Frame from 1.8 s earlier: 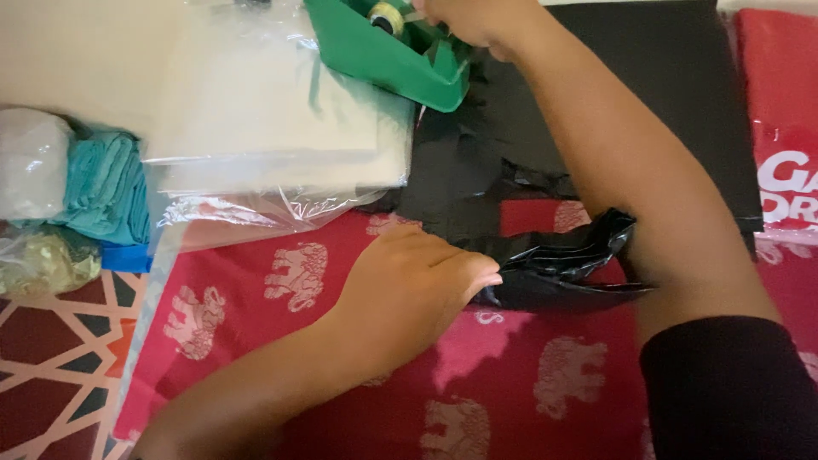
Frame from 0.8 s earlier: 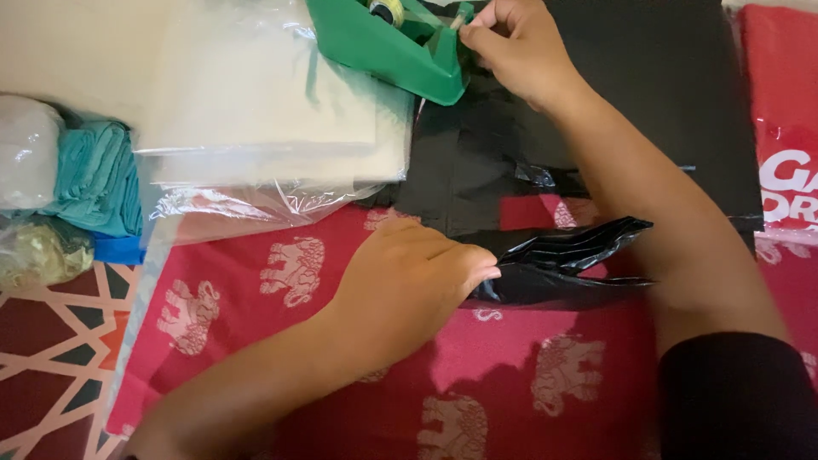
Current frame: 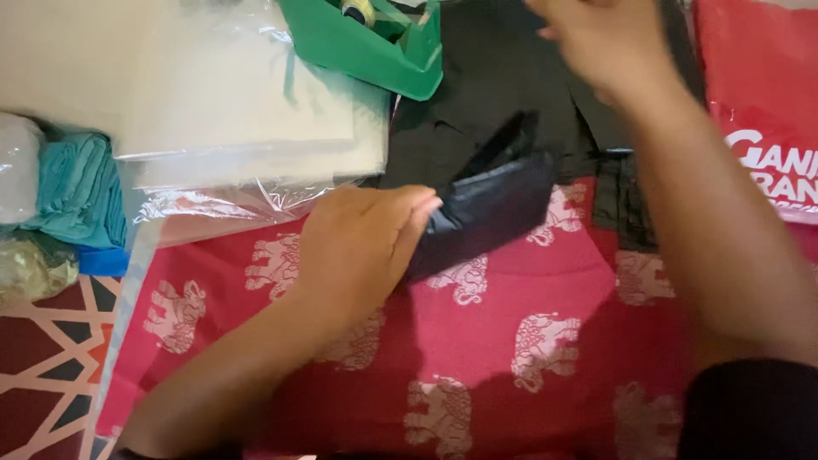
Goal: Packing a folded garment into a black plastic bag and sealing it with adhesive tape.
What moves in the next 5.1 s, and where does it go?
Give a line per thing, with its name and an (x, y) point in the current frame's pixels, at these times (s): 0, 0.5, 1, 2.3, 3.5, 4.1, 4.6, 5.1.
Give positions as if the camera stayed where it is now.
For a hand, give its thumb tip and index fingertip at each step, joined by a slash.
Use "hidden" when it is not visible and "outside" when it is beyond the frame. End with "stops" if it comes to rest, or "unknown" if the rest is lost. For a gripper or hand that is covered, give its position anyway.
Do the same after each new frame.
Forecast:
folded black plastic package: (476, 207) (472, 176) (482, 195) (483, 195) (484, 203) (486, 216) (518, 268) (500, 305)
piece of clear adhesive tape: (498, 109) (569, 197) (502, 241) hidden hidden hidden hidden hidden
left hand: (427, 206)/(426, 197) (458, 233)/(467, 214) (479, 269)/(492, 244) (470, 268)/(488, 235) (464, 280)/(489, 252) (417, 289)/(435, 267) (430, 227)/(429, 205) (522, 335)/(505, 249)
right hand: outside (586, 225)/(590, 186) (522, 261)/(551, 256) (496, 256)/(529, 259) (511, 259)/(502, 254) (514, 263)/(498, 253) (639, 236)/(626, 217) (503, 367)/(520, 244)

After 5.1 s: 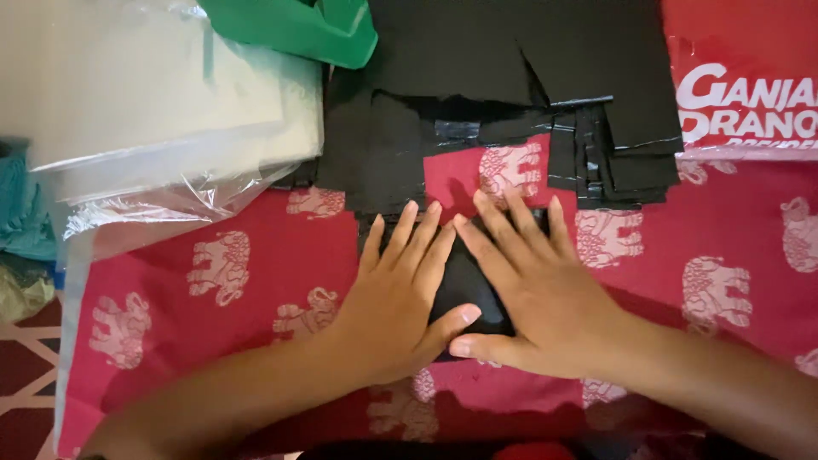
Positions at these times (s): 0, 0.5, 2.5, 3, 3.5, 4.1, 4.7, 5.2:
folded black plastic package: (460, 284) (463, 289) (171, 337) (135, 456) (205, 455) (205, 455) hidden hidden
left hand: (472, 314)/(449, 226) (477, 330)/(451, 243) (30, 415)/(35, 369) outside (123, 415)/(89, 402) (167, 205)/(135, 166) (428, 189)/(420, 149) (439, 215)/(447, 186)
right hand: (458, 348)/(464, 220) (455, 361)/(462, 240) unknown

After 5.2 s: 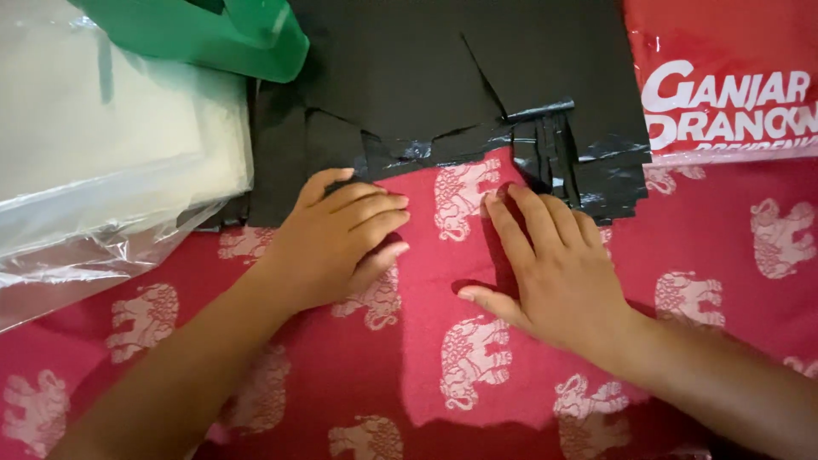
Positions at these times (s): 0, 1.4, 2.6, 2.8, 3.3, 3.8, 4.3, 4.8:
left hand: (400, 247)/(406, 214) (420, 200)/(390, 146) (394, 141)/(408, 81) (399, 141)/(404, 91) (411, 151)/(411, 111) (409, 146)/(400, 111) (413, 144)/(401, 124) (399, 122)/(390, 120)
right hand: (457, 288)/(496, 197) (425, 261)/(440, 180) (418, 261)/(421, 175) (428, 232)/(450, 150) (443, 202)/(482, 99) (426, 235)/(448, 149) (497, 171)/(534, 137) (540, 82)/(541, 74)

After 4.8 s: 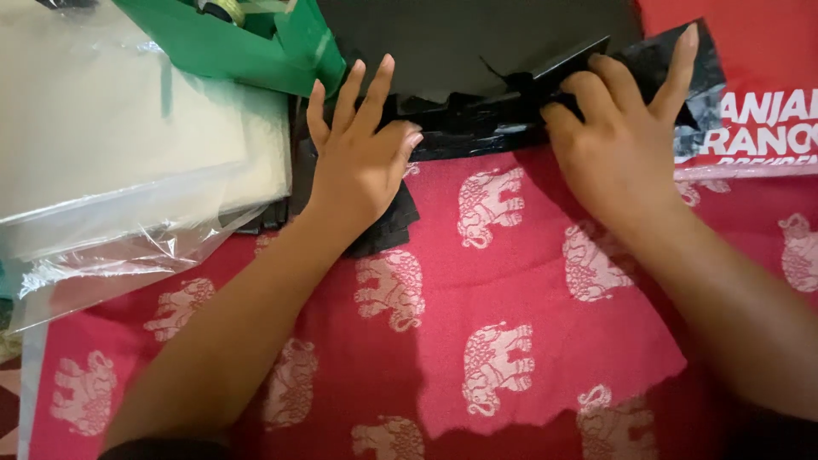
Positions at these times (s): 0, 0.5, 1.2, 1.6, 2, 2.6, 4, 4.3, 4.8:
black plastic carrier bag: (498, 132) (498, 132) (506, 124) (513, 119) (526, 122) (526, 126) (574, 130) (576, 118) (574, 130)
left hand: (418, 134)/(409, 132) (424, 144)/(412, 126) (407, 140)/(403, 120) (434, 157)/(401, 135) (414, 135)/(393, 129) (415, 141)/(391, 127) (562, 108)/(589, 82) (570, 66)/(557, 87) (579, 70)/(567, 73)
right hand: (553, 99)/(554, 92) (564, 105)/(565, 90) (590, 91)/(594, 71) (594, 61)/(602, 48) (613, 51)/(609, 41) (622, 85)/(628, 76) (620, 129)/(614, 117) (627, 120)/(619, 104) (609, 147)/(614, 156)

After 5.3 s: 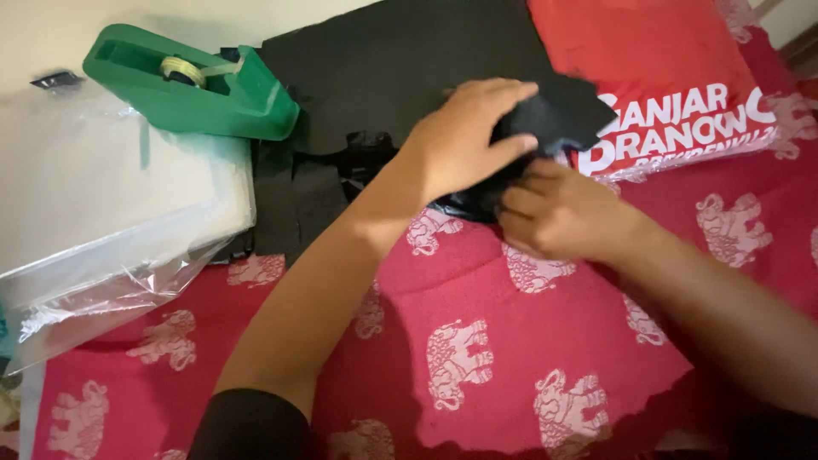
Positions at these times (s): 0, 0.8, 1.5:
black plastic carrier bag: (492, 189) (441, 268) (422, 320)
left hand: (520, 143)/(525, 85) (386, 255)/(388, 217) (377, 400)/(386, 331)
right hand: (504, 222)/(505, 211) (484, 330)/(488, 322) outside/(490, 441)

